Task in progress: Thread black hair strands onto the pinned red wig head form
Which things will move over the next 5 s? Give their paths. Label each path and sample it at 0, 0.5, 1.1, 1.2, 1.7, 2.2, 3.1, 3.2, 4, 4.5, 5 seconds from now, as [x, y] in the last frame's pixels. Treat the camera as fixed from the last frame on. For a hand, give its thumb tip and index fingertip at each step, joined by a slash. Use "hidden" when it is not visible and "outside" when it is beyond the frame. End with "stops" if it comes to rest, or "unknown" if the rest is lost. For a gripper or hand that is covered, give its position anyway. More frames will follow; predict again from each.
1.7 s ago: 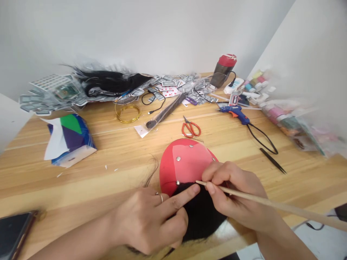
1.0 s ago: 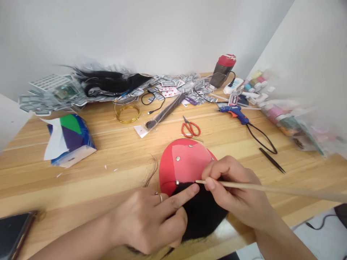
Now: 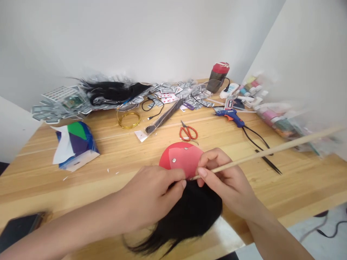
long wooden hook needle: [268, 152] [262, 150] [249, 145] [247, 145] [250, 148] [251, 159] [254, 152] [255, 151] [261, 150] [256, 149] [254, 148]
small bunch of black hair strands: hidden hidden hidden hidden [171, 194] [172, 190] [176, 190] [179, 192] [182, 194] [151, 178] [151, 178]
left hand: [184, 180]/[175, 199] [180, 180]/[175, 192] [172, 194]/[167, 208] [169, 198]/[168, 208] [170, 198]/[167, 212] [169, 193]/[177, 204] [172, 193]/[177, 203] [175, 197]/[175, 209] [181, 200]/[180, 210] [184, 207]/[187, 214] [186, 209]/[187, 217]
right hand: [199, 167]/[200, 170] [199, 166]/[199, 170] [198, 161]/[199, 166] [198, 161]/[199, 167] [200, 165]/[201, 175] [200, 170]/[202, 177] [197, 164]/[197, 172] [197, 163]/[199, 173] [197, 165]/[198, 174] [197, 164]/[199, 173] [196, 167]/[198, 180]

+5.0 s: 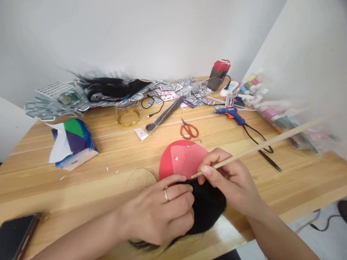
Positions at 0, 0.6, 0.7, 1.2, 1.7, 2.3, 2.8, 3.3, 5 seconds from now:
long wooden hook needle: [263, 145] [267, 153] [268, 152] [268, 151] [265, 149] [263, 157] [253, 163] [224, 165] [250, 149]
left hand: [191, 208]/[192, 216] [185, 206]/[179, 222] [184, 206]/[180, 221] [183, 205]/[180, 221] [183, 204]/[182, 220] [192, 214]/[186, 225] [196, 220]/[194, 229] [194, 223]/[195, 231] unknown
right hand: [201, 165]/[203, 178] [202, 170]/[204, 182] [202, 170]/[203, 182] [200, 170]/[204, 182] [201, 169]/[204, 181] [204, 172]/[203, 183] [204, 172]/[203, 182] [206, 172]/[202, 176] [206, 169]/[206, 178]

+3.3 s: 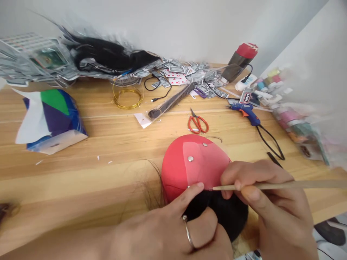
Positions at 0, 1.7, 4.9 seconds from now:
long wooden hook needle: [279, 186] [328, 167] outside
small bunch of black hair strands: [156, 177] hidden [138, 189]
right hand: [241, 188]/[236, 193] [244, 184]/[237, 195] outside

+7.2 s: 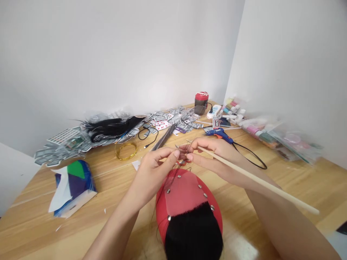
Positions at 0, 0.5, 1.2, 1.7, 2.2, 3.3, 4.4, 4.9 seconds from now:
long wooden hook needle: [256, 179] [231, 193] [249, 211] [263, 173] [257, 172] [267, 196] [270, 194] [272, 196]
small bunch of black hair strands: [181, 157] [184, 162] [187, 161] [188, 181] [171, 193] [173, 197] stops
left hand: [183, 151]/[187, 161] [172, 147]/[165, 136] [186, 159]/[191, 157] [180, 177]/[188, 189] [211, 226]/[216, 231] [204, 232]/[212, 239] [207, 232]/[212, 238] [205, 229]/[213, 237]
right hand: [188, 154]/[190, 161] [189, 154]/[188, 160] [192, 163]/[194, 171] [201, 147]/[193, 146] [213, 174]/[211, 178] [221, 200]/[228, 198] stops

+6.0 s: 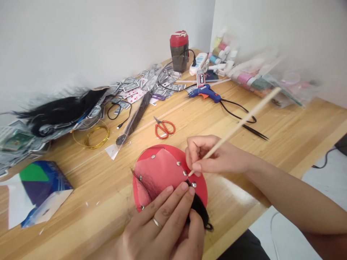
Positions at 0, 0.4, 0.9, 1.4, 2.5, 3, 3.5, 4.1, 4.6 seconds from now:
long wooden hook needle: [234, 131] [226, 130] [246, 133] [265, 157] [226, 133] [207, 132] [209, 132] [210, 128] [207, 134]
small bunch of black hair strands: [144, 185] [145, 187] [144, 186] [143, 184] [144, 184] [144, 187] [134, 176] [133, 177] [128, 177]
left hand: [186, 213]/[194, 218] [195, 222]/[197, 219] [194, 220]/[196, 220] [191, 217]/[196, 221] [193, 219]/[196, 221] [192, 219]/[195, 216] [181, 181]/[184, 195] [174, 182]/[179, 187] [172, 189]/[172, 205]
right hand: [190, 171]/[198, 165] [191, 167]/[199, 163] [194, 174]/[202, 172] [194, 177]/[206, 177] [192, 172]/[199, 164] [185, 164]/[194, 158] [186, 162]/[195, 158] [186, 161]/[196, 158] [186, 158]/[196, 157]

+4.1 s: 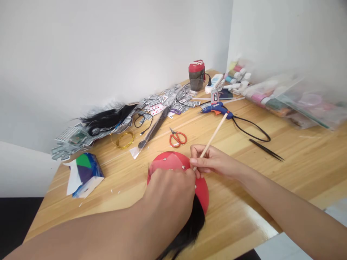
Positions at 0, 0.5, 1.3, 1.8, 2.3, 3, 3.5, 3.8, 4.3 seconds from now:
long wooden hook needle: [211, 141] [208, 145] [222, 145] [221, 144] [219, 144] [216, 143] [209, 145] [215, 147] [219, 146]
small bunch of black hair strands: [150, 170] [147, 169] [150, 166] [151, 166] [151, 166] [152, 166] [175, 177] stops
left hand: [179, 180]/[183, 186] [176, 185]/[175, 198] [179, 189]/[179, 202] [178, 190]/[180, 201] [178, 189]/[181, 201] [178, 188]/[181, 198] [173, 175]/[172, 187] stops
right hand: [188, 163]/[198, 164] [188, 161]/[198, 163] [193, 172]/[200, 169] [195, 170]/[202, 167] [194, 170]/[200, 166] [194, 166]/[201, 164] [192, 164]/[201, 164] [191, 168]/[201, 167] [188, 167]/[200, 168]

